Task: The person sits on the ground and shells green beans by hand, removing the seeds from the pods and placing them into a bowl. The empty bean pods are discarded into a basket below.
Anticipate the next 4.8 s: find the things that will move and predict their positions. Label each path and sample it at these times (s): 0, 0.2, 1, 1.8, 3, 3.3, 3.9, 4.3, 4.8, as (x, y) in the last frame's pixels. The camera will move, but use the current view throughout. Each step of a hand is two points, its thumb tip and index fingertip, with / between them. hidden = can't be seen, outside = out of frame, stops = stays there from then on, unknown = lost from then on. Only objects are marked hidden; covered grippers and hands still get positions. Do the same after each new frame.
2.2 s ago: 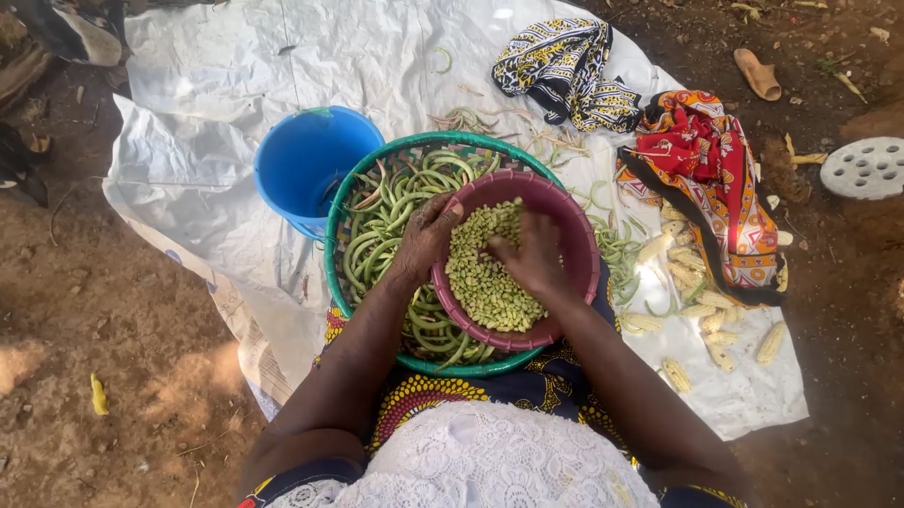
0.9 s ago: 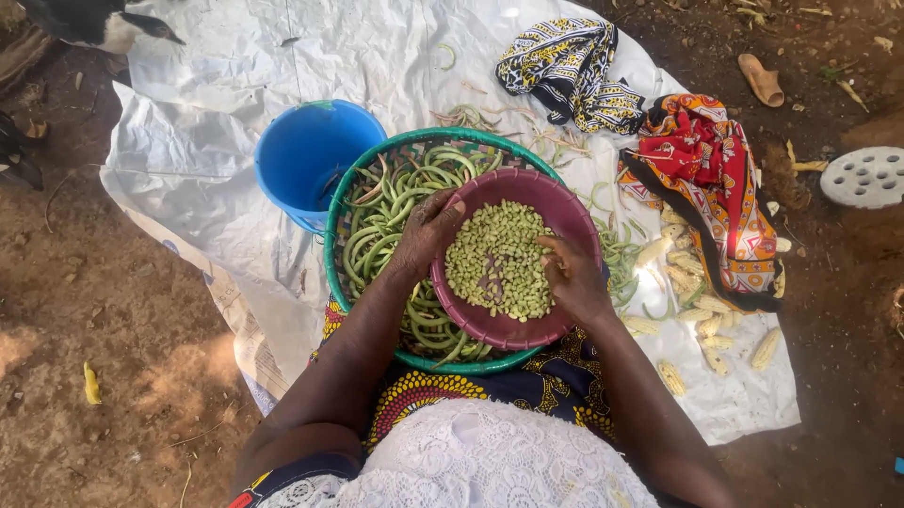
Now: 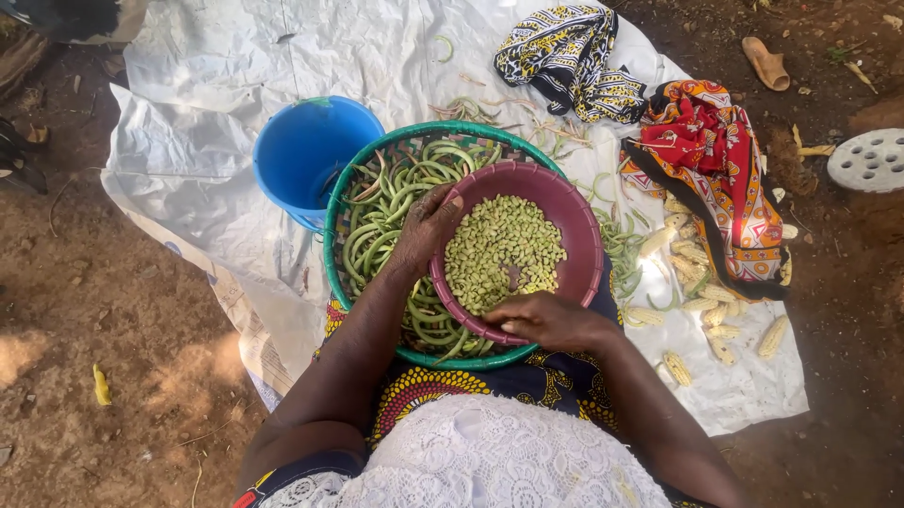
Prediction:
maroon plastic bowl: (516, 253) (518, 253) (515, 254) (499, 210) (443, 187) (448, 194) (417, 142) (420, 154) (415, 154)
green-rimmed woven basket: (452, 246) (452, 246) (452, 246) (452, 246) (497, 269) (515, 279) (486, 294) stops
left hand: (457, 203)/(463, 189) (459, 203)/(464, 191) (463, 206)/(466, 190) (426, 200)/(424, 165) (358, 173)/(362, 152) (362, 189)/(363, 160) (323, 160)/(308, 137) (334, 164)/(321, 143) (333, 166)/(322, 149)
right hand: (510, 324)/(488, 323) (471, 305)/(447, 275) (542, 256)/(536, 231) (552, 246)/(579, 211) (504, 385)/(493, 368) (498, 370)/(497, 361) (441, 258)/(422, 218) (422, 266)/(427, 220) (443, 275)/(426, 225)

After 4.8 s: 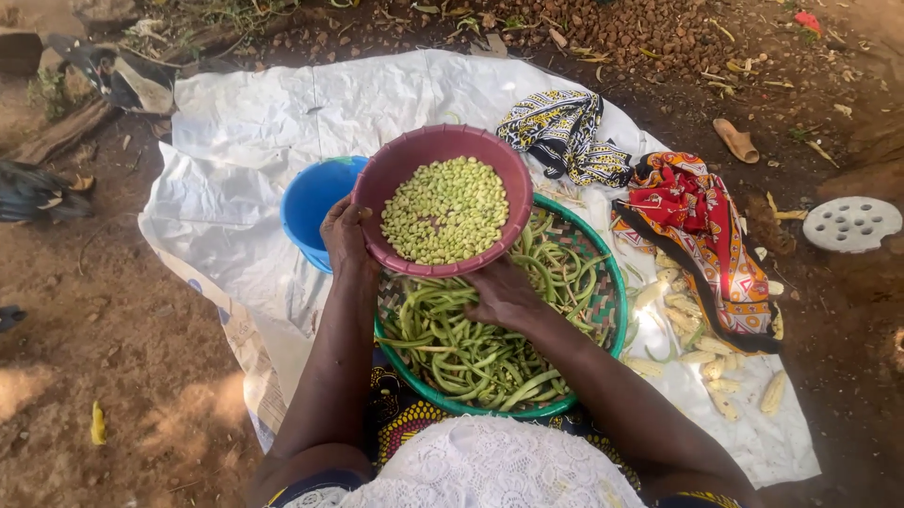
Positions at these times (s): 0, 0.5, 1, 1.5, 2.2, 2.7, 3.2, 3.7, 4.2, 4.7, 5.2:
maroon plastic bowl: (442, 199) (438, 223) stops
green bean pod: hidden hidden hidden hidden (581, 279) (542, 287) (573, 254) (559, 255) (549, 265) (548, 263) (539, 258)
left hand: (369, 210)/(360, 196) (373, 219)/(366, 201) (371, 219)/(367, 210) (373, 227)/(358, 215) (424, 292)/(425, 280) (515, 286)/(523, 280) (546, 276)/(560, 273) (537, 281)/(531, 287) (520, 287)/(520, 296) (514, 284)/(521, 293) (514, 274)/(529, 279)
right hand: (461, 309)/(446, 264) (570, 323)/(588, 297) (565, 346)/(567, 290) (579, 303)/(578, 294) (620, 288)/(604, 286) (578, 276)/(561, 271) (581, 254)/(558, 249) (546, 261)/(547, 274) (533, 275)/(527, 274) (537, 284)/(529, 271) (530, 286)/(525, 278)

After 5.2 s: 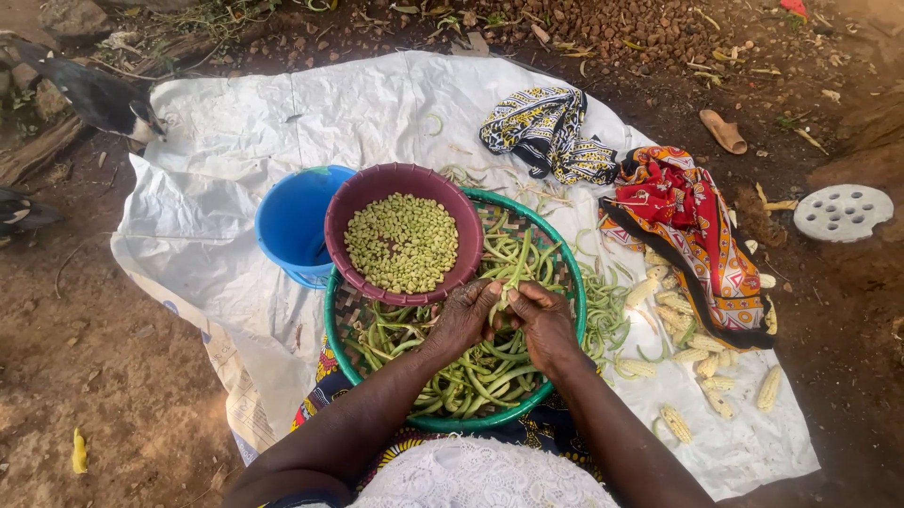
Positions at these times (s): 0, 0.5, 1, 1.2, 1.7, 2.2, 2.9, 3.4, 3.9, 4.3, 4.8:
green bean pod: (518, 267) (511, 270) (506, 265) (503, 264) (515, 263) (498, 271) (487, 280) (492, 287) (490, 291) (498, 291) (504, 295)
left hand: (492, 284)/(509, 288) (501, 288)/(506, 314) (493, 305)/(508, 283) (490, 308)/(495, 298) (481, 279)/(499, 284) (502, 290)/(494, 292) (502, 290)/(501, 292) (498, 301)/(508, 305) (504, 291)/(498, 294) (506, 292)/(504, 286) (485, 291)/(502, 281)

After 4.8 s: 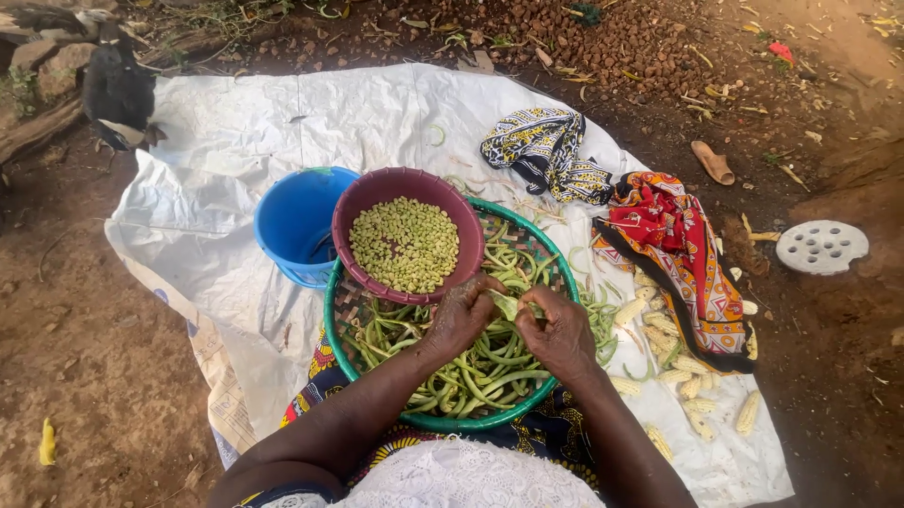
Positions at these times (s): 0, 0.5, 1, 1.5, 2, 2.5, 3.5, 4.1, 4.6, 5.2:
green bean pod: hidden hidden hidden (544, 300) (555, 297) (545, 296) (528, 286) (522, 288) (530, 289) (530, 289)
left hand: (486, 299)/(504, 290) (472, 268)/(490, 279) (473, 269)/(491, 278) (518, 314)/(525, 283) (515, 315)/(522, 299) (513, 300)/(515, 293) (507, 316)/(506, 311) (500, 293)/(505, 310) (497, 301)/(503, 308) (495, 327)/(507, 307)
right hand: (527, 299)/(522, 306) (664, 292)/(683, 275) (521, 330)/(523, 322) (539, 290)/(540, 296) (549, 287)/(549, 292) (549, 291)/(543, 286) (510, 304)/(512, 310) (518, 299)/(521, 303) (520, 295)/(513, 294) (527, 289)/(520, 289)

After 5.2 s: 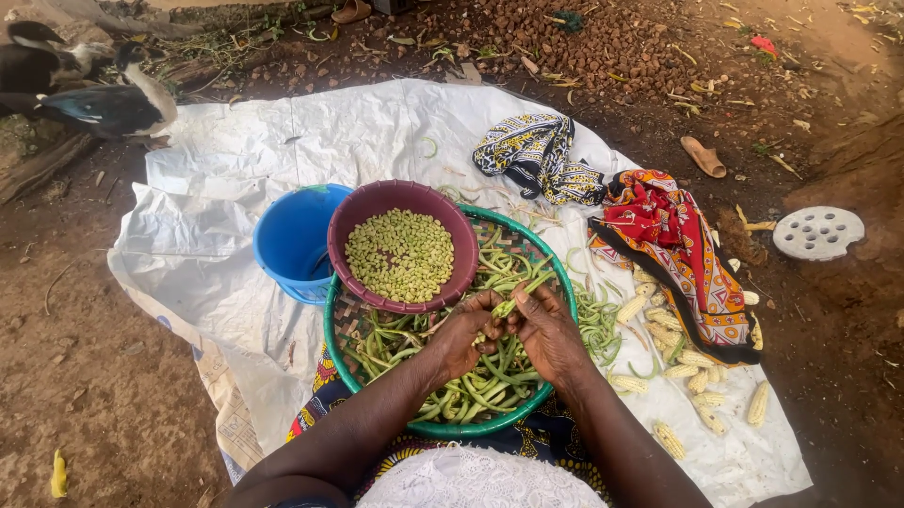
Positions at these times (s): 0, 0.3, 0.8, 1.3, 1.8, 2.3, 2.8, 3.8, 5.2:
left hand: (492, 332)/(503, 311) (495, 305)/(499, 304) (489, 317)/(486, 303) (487, 313)/(486, 299) (480, 313)/(485, 299) (491, 310)/(496, 309) (482, 309)/(491, 303) (503, 305)/(500, 308) (495, 300)/(492, 312)
right hand: (522, 292)/(515, 293) (517, 293)/(511, 293) (502, 302)/(494, 305) (511, 287)/(501, 293) (507, 293)/(500, 298) (521, 288)/(509, 293) (518, 285)/(506, 295) (510, 298)/(508, 303) (509, 305)/(500, 296)

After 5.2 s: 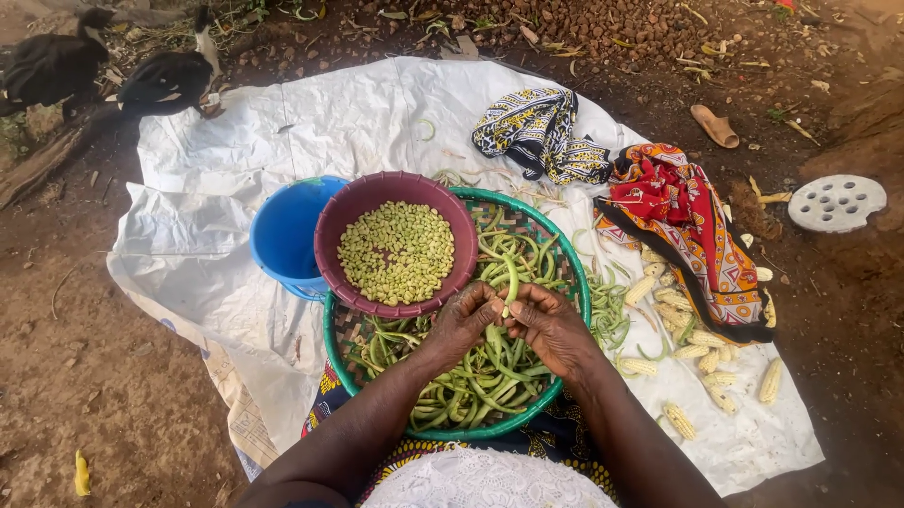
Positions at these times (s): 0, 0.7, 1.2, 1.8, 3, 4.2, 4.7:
green bean pod: (511, 286) (509, 278) (510, 294) (506, 288) (513, 289) (494, 280) (516, 283)
left hand: (498, 301)/(495, 311) (481, 310)/(499, 300) (479, 287)/(491, 287) (493, 302)/(496, 299) (491, 306)/(494, 313) (484, 306)/(479, 290) (486, 313)/(504, 297)
right hand: (513, 304)/(503, 295) (526, 292)/(510, 282) (534, 288)/(523, 282) (521, 294)/(517, 290) (502, 302)/(496, 303) (494, 311)/(491, 294) (511, 290)/(503, 286)

